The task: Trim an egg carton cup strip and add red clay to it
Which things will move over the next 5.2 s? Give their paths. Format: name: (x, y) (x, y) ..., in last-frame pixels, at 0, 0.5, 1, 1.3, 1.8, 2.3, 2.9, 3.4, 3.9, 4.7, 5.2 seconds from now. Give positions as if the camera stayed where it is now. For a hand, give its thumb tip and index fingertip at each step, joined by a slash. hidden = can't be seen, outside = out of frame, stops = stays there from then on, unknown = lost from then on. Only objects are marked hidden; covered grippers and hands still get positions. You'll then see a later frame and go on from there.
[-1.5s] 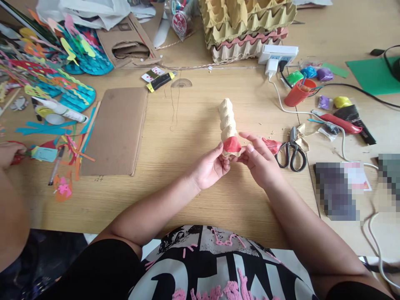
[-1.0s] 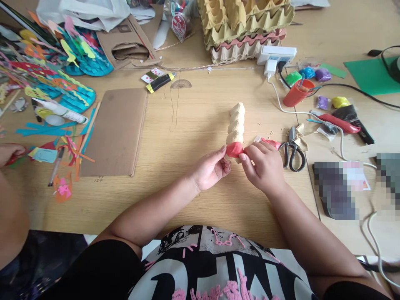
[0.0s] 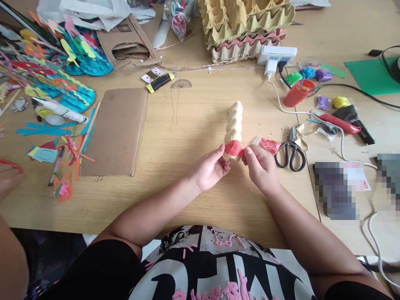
cream egg carton strip with red clay end: (234, 130) (235, 130) (233, 130) (228, 126) (227, 126) (228, 127) (230, 128) (232, 129) (231, 127) (230, 127) (226, 126)
left hand: (225, 143)/(229, 147) (227, 145)/(229, 150) (225, 142)/(228, 148) (221, 137)/(225, 144) (221, 137)/(224, 145) (220, 138)/(225, 145) (224, 141)/(229, 147) (226, 142)/(231, 148) (225, 142)/(227, 148) (225, 141)/(227, 149) (232, 149)/(227, 154)
right hand: (246, 147)/(245, 163) (241, 152)/(245, 163) (241, 165)/(247, 173) (251, 143)/(247, 146) (250, 142)/(251, 141) (243, 146)/(244, 143) (238, 147)/(238, 156) (244, 145)/(242, 159) (241, 149)/(239, 158) (239, 150)/(238, 157) (236, 149)/(239, 158)

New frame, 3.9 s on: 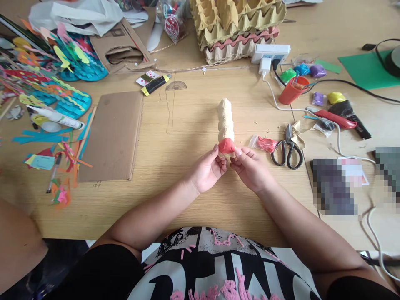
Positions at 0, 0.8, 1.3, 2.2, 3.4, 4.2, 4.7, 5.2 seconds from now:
cream egg carton strip with red clay end: (226, 127) (224, 128) (221, 127) (229, 116) (226, 109) (227, 116) (228, 114) (225, 118)
left hand: (220, 142)/(223, 148) (221, 142)/(223, 149) (227, 149)/(223, 154) (221, 147)/(229, 152) (228, 156)/(227, 160) (230, 156)/(228, 164) (227, 151)/(229, 159) (226, 149)/(228, 154)
right hand: (235, 149)/(235, 158) (234, 150)/(234, 156) (231, 149)/(236, 158) (224, 157)/(230, 158) (231, 157)/(228, 159) (229, 155)/(230, 164) (233, 151)/(229, 157) (234, 149)/(230, 156)

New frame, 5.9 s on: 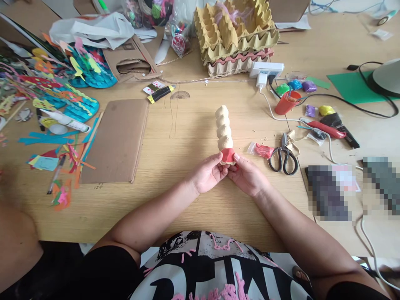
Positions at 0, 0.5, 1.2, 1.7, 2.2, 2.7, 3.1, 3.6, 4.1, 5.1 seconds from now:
cream egg carton strip with red clay end: (224, 135) (224, 136) (223, 135) (224, 135) (223, 134) (222, 133) (227, 125) (230, 117) (246, 118) (230, 123)
left hand: (224, 152)/(227, 156) (223, 151)/(227, 155) (221, 148)/(228, 155) (226, 154)/(226, 159) (225, 152)/(226, 155) (225, 150)/(227, 156) (222, 152)/(227, 154) (227, 161)/(230, 161) (228, 162)/(229, 165) (233, 158)/(229, 160)

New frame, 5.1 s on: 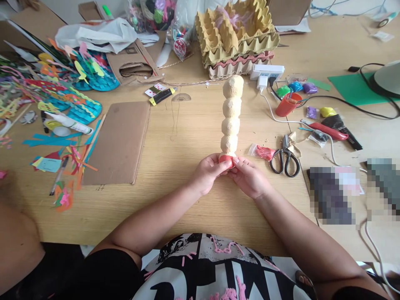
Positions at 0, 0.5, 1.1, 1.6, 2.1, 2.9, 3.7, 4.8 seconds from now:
cream egg carton strip with red clay end: (231, 125) (232, 125) (229, 131) (225, 137) (224, 136) (222, 136) (227, 127) (215, 128)
left hand: (234, 160)/(230, 162) (223, 153)/(231, 159) (224, 152)/(229, 158) (222, 151)/(225, 155) (222, 150)/(225, 155) (224, 152)/(227, 156) (230, 161)/(228, 163) (224, 155)/(228, 159)

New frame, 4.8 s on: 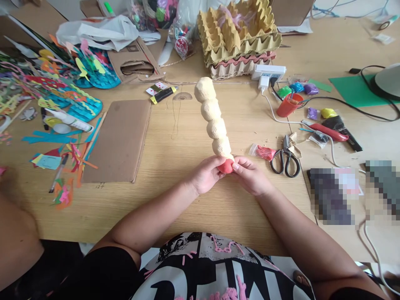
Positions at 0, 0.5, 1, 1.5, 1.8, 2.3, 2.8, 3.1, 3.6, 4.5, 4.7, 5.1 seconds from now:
cream egg carton strip with red clay end: (216, 127) (224, 131) (224, 132) (230, 134) (225, 135) (227, 132) (227, 134) (226, 135) (222, 133) (230, 128) (230, 127) (233, 125)
left hand: (225, 155)/(229, 159) (228, 155)/(230, 161) (225, 151)/(230, 156) (230, 156)/(230, 164) (228, 156)/(227, 164) (224, 152)/(226, 163) (223, 152)/(227, 162) (224, 152)/(229, 161) (225, 153)/(229, 160) (230, 159)/(228, 166) (227, 155)/(226, 168) (227, 156)/(228, 165)
right hand: (234, 164)/(231, 168) (234, 160)/(229, 166) (238, 154)/(235, 162) (237, 155)/(232, 164) (230, 161)/(231, 164) (229, 163)/(231, 164) (231, 162)/(231, 164) (233, 160)/(233, 165) (227, 161)/(228, 164) (241, 157)/(238, 167) stops

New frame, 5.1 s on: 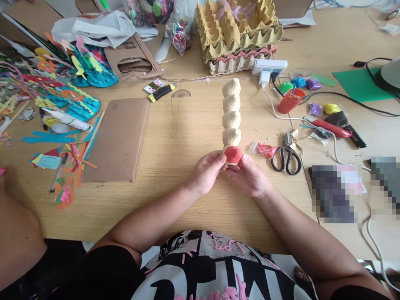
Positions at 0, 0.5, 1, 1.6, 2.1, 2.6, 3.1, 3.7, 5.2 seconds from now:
cream egg carton strip with red clay end: (232, 122) (230, 119) (232, 123) (235, 123) (231, 126) (232, 127) (234, 127) (225, 135) (222, 132)
left hand: (227, 154)/(227, 163) (224, 149)/(230, 158) (228, 154)/(229, 164) (230, 157)/(227, 165) (226, 151)/(232, 159) (228, 151)/(231, 159) (225, 147)/(229, 159) (224, 148)/(226, 154) (224, 148)/(226, 156)
right hand: (241, 155)/(238, 164) (240, 154)/(235, 164) (234, 157)/(230, 165) (233, 157)/(229, 162) (233, 157)/(230, 163) (233, 156)/(228, 160) (235, 151)/(231, 160) (236, 155)/(238, 164) (225, 159)/(228, 160)

